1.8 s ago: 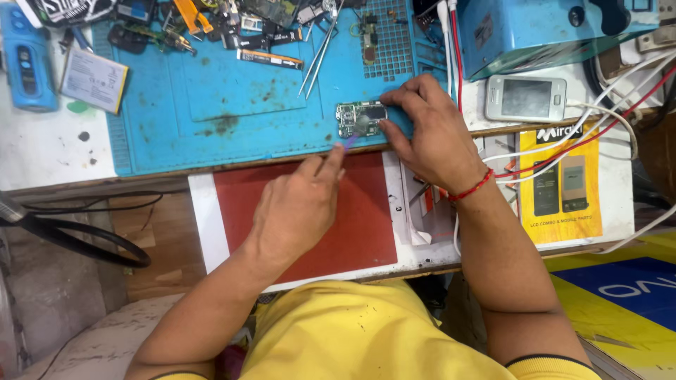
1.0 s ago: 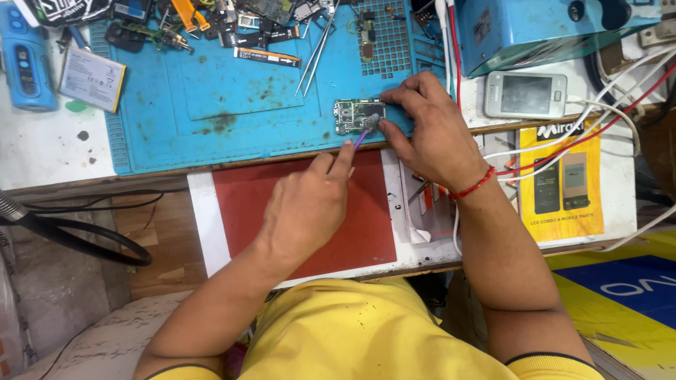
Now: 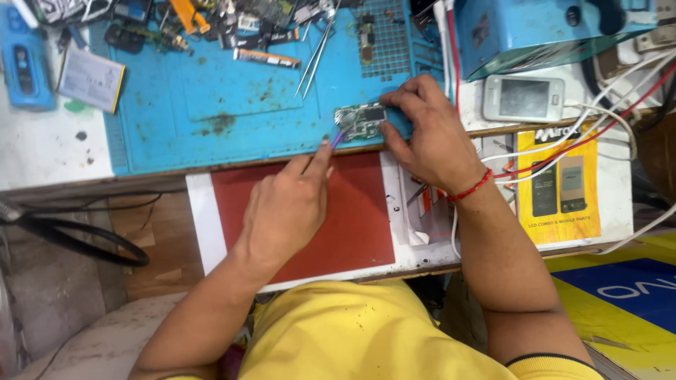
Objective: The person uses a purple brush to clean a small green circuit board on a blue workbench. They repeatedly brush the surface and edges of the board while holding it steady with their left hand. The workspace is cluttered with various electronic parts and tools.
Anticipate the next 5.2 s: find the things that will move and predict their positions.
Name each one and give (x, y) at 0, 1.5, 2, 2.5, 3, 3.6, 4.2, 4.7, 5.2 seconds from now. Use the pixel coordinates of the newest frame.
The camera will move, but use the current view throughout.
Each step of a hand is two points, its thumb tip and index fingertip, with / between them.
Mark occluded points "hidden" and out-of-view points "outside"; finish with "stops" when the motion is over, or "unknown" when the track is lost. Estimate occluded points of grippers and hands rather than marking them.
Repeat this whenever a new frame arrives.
purple toothbrush: (334, 142) (334, 140) (342, 149) (297, 124) (418, 138) (394, 141) (389, 157) (392, 134) (389, 148)
small green circuit board: (360, 121) (361, 123) (358, 124) (353, 121) (353, 121) (358, 136) stops
left hand: (326, 173)/(326, 145) (326, 172)/(327, 141) (333, 180)/(335, 150) (298, 136)/(316, 134) (353, 134)/(343, 84) (351, 164)/(345, 103) (353, 162)/(343, 108) (354, 160)/(342, 114) (354, 160)/(344, 116)
right hand: (385, 127)/(386, 100) (384, 130)/(386, 103) (381, 131)/(383, 105) (338, 185)/(338, 162) (412, 175)/(409, 146) (406, 193)/(391, 152) (414, 203)/(397, 159) (414, 175)/(399, 136) (418, 191)/(396, 149)

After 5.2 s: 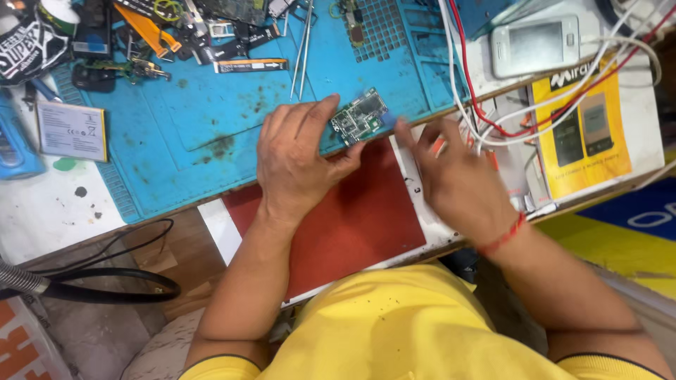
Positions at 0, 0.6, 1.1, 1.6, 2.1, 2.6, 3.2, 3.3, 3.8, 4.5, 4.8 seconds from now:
purple toothbrush: (392, 122) (387, 116) (369, 137) (399, 112) (398, 103) (397, 108) (375, 129) (391, 102) (370, 132) (381, 143) (401, 130)
right hand: (432, 164)/(400, 122) (421, 153)/(393, 119) (409, 173)/(375, 133) (424, 155)/(402, 120) (428, 139)/(404, 104) (429, 149)/(401, 109) (416, 157)/(382, 126) (426, 144)/(400, 106) (417, 165)/(377, 132) (423, 168)/(395, 140) (434, 163)/(409, 131)

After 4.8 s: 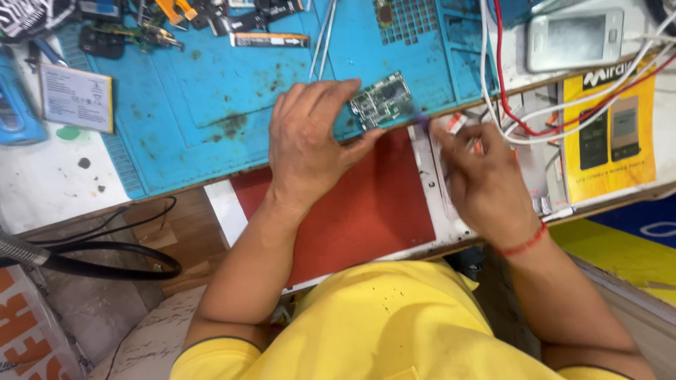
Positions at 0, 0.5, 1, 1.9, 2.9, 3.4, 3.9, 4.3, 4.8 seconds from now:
purple toothbrush: (424, 121) (427, 92) (415, 94) (424, 93) (421, 91) (425, 87) (417, 100) (409, 100) (415, 91)
left hand: (374, 134)/(356, 86) (377, 133)/(358, 85) (377, 135)/(358, 85) (377, 128)/(357, 75) (387, 128)/(369, 79) (384, 125)/(367, 77) (383, 127)/(369, 79) (377, 128)/(358, 75) (379, 130)/(359, 76)
right hand: (455, 159)/(433, 123) (455, 134)/(434, 93) (451, 136)/(423, 96) (452, 133)/(433, 90) (458, 144)/(433, 93) (462, 139)/(436, 92) (456, 144)/(429, 101) (447, 137)/(413, 99) (446, 132)/(424, 91)

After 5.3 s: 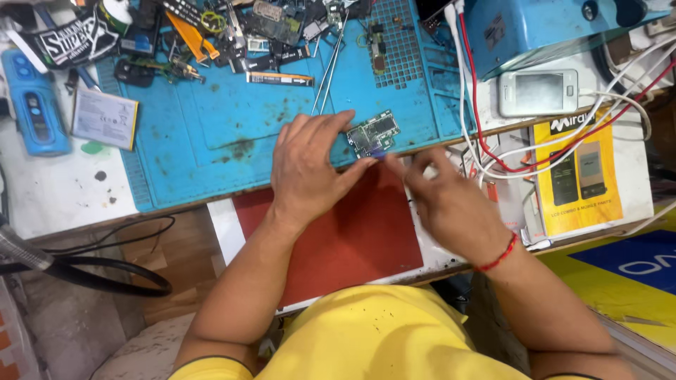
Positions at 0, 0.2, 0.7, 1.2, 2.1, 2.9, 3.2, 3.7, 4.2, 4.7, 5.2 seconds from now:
purple toothbrush: (381, 154) (385, 156) (392, 150) (381, 159) (398, 138) (393, 143) (406, 128) (382, 147) (388, 139) (379, 153) (410, 138)
right hand: (418, 190)/(388, 158) (418, 187)/(391, 157) (417, 184)/(398, 151) (412, 191)/(386, 161) (429, 179)/(403, 141) (416, 178)/(400, 143) (429, 169)/(413, 129) (409, 183)/(389, 148) (414, 175)/(391, 141) (413, 190)/(388, 159) (433, 179)/(415, 140)

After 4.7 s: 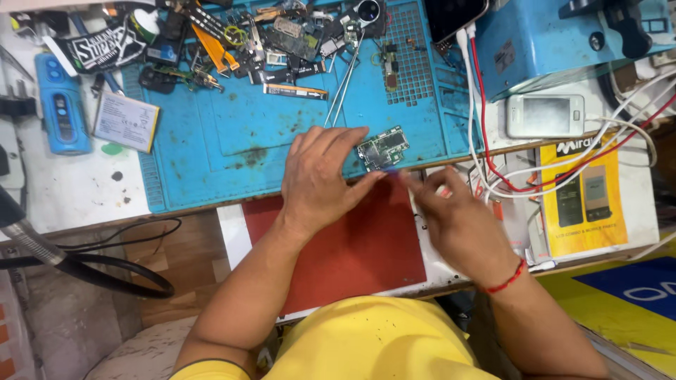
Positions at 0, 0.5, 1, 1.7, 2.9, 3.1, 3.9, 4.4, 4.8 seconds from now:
purple toothbrush: (392, 170) (423, 157) (405, 161) (388, 172) (414, 160) (402, 168) (413, 158) (398, 171) (413, 143)
left hand: (378, 176)/(364, 130) (377, 176)/(364, 132) (375, 175)/(362, 128) (378, 177)/(366, 125) (379, 184)/(367, 137) (379, 183)/(367, 136) (383, 182)/(363, 152) (382, 184)/(363, 150) (382, 184)/(359, 156)
right hand: (425, 208)/(401, 176) (445, 198)/(428, 159) (426, 197)/(409, 161) (425, 209)/(397, 175) (435, 192)/(419, 158) (427, 199)/(410, 170) (433, 195)/(419, 162) (426, 203)/(404, 170) (440, 178)/(423, 145)

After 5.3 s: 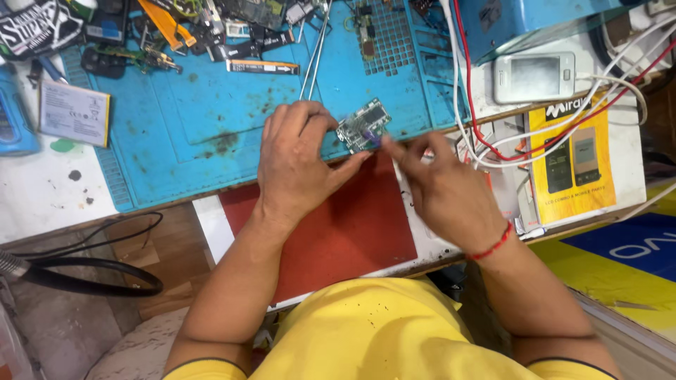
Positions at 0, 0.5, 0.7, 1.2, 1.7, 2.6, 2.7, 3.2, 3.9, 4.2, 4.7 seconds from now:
purple toothbrush: (377, 139) (361, 155) (373, 153) (368, 153) (371, 157) (398, 126) (389, 137) (393, 149) (386, 112) (406, 128) (376, 140)
left hand: (361, 155)/(335, 129) (353, 156)/(334, 126) (357, 159)/(336, 129) (357, 159)/(336, 122) (356, 160)/(332, 118) (362, 158)/(339, 123) (363, 157)/(340, 121) (368, 158)/(343, 122) (364, 158)/(345, 121) (363, 157)/(343, 120) (366, 150)/(345, 113)
right hand: (413, 173)/(385, 141) (403, 189)/(371, 156) (411, 187)/(381, 157) (401, 187)/(376, 155) (411, 195)/(383, 161) (422, 158)/(407, 125) (413, 171)/(396, 139) (423, 188)/(403, 150) (414, 162)/(395, 127) (428, 167)/(414, 130) (411, 176)/(383, 142)

